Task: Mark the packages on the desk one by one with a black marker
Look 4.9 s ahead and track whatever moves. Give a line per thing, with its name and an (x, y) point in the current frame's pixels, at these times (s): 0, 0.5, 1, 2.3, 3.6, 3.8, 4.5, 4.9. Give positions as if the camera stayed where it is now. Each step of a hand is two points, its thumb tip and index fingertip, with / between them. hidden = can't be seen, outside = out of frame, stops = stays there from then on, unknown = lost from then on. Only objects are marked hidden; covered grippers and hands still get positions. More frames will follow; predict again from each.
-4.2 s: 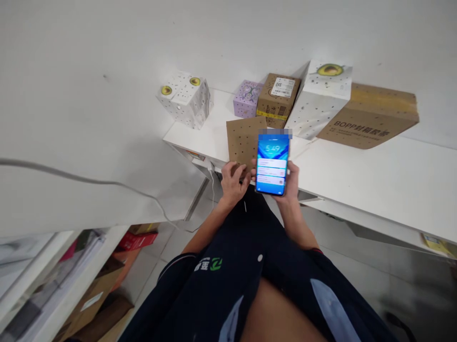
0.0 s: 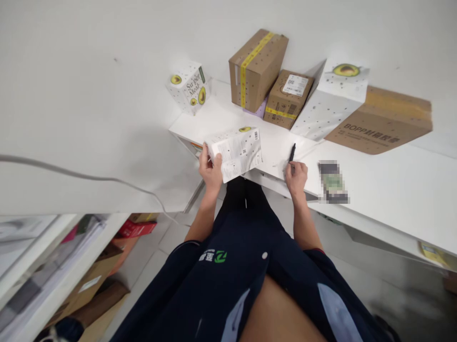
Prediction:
black marker: (291, 156) (291, 155) (291, 155) (291, 155) (291, 151) (300, 150) stops
small white Super Meal avocado box: (235, 154) (248, 164) (250, 162) (250, 161) (247, 149) (241, 144) (243, 132) (248, 138)
left hand: (217, 152)/(205, 142) (230, 153)/(230, 148) (230, 150)/(228, 151) (229, 159)/(239, 157) (232, 155)/(219, 143) (233, 153)/(208, 137) (245, 152)/(226, 119) (248, 156)/(235, 135)
right hand: (289, 165)/(288, 163) (283, 166)/(286, 160) (288, 168)/(287, 162) (256, 190)/(255, 175) (290, 165)/(287, 154) (296, 164)/(294, 154) stops

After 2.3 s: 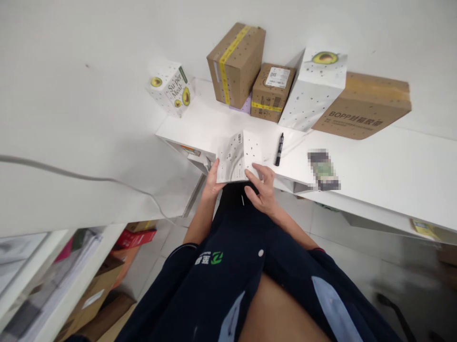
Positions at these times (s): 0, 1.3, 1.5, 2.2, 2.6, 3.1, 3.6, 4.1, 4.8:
black marker: (279, 149) (281, 145) (289, 142) (289, 142) (287, 142) (286, 141) (286, 143) (282, 147) (288, 156)
small white Super Meal avocado box: (239, 158) (235, 146) (228, 142) (226, 131) (232, 136) (240, 146) stops
left hand: (219, 158)/(230, 156) (221, 154)/(207, 143) (221, 152)/(195, 138) (233, 149)/(209, 118) (236, 153)/(221, 134) (243, 174)/(245, 167) (218, 155)/(224, 155) (229, 157)/(224, 154) (231, 159)/(225, 156)
right hand: (248, 186)/(244, 171) (281, 158)/(277, 148) (286, 157)/(284, 147) (287, 155)/(282, 149) (285, 154)/(281, 150) (285, 155)/(281, 150) (285, 155)/(282, 150) (285, 158)/(280, 151) (288, 152)/(289, 153)

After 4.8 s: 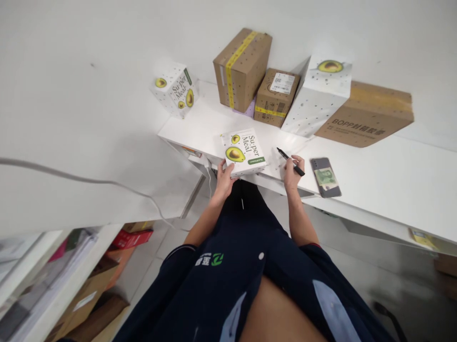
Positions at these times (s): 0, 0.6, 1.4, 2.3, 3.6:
black marker: (291, 161) (286, 144) (266, 135) (263, 135) (273, 151)
left hand: (233, 163)/(227, 159) (250, 156)/(251, 151) (248, 149)/(245, 141) stops
right hand: (290, 158)/(291, 158) (278, 134)/(276, 138) (252, 132)/(254, 136) (249, 133)/(251, 138) (302, 169)/(314, 158)

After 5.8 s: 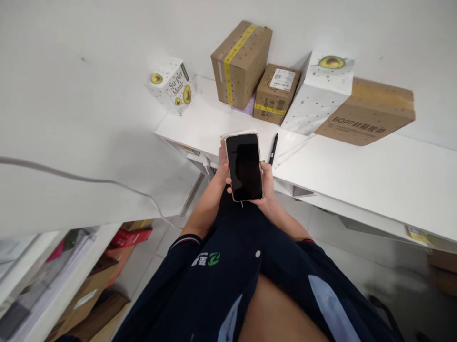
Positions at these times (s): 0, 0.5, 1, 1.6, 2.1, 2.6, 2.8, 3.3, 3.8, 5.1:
black marker: (273, 150) (273, 150) (273, 150) (273, 150) (273, 150) (270, 149) (269, 146) (269, 144) (269, 144) (282, 141)
smartphone with banknote in its case: (244, 167) (245, 167) (260, 165) (321, 173) stops
small white Super Meal avocado box: hidden hidden (238, 148) (243, 154) (244, 153) (213, 117) (199, 99) (217, 86) stops
small white Super Meal avocado box: (170, 86) (170, 86) (170, 86) (170, 86) (170, 86) (170, 86) (170, 86) (170, 86) (175, 83) (245, 155)
right hand: (257, 159)/(232, 162) (257, 161)/(234, 160) (274, 160)/(251, 158) (312, 174)/(330, 164) (284, 162)/(292, 154) (269, 161)/(269, 153) (269, 161)/(268, 153) (269, 162)/(268, 154) (268, 162)/(268, 154) (283, 155)/(282, 146)

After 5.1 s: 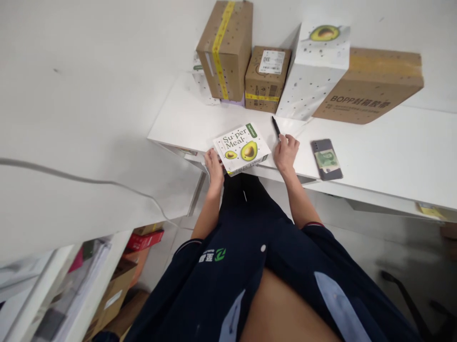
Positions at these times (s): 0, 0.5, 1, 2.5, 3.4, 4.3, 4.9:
black marker: (277, 130) (281, 133) (281, 133) (281, 133) (280, 132) (261, 132) (258, 134)
left hand: (212, 150)/(214, 149) (234, 178)/(224, 162) (230, 169)/(220, 154) (226, 153)/(223, 145) (226, 152)/(223, 146) (241, 147)/(239, 140) (241, 148)/(239, 142)
right hand: (281, 145)/(279, 136) (272, 161)/(265, 152) (274, 154)/(269, 142) (267, 148)/(264, 140) (279, 140)/(276, 132) (254, 125)/(250, 122) (245, 132)/(246, 135)

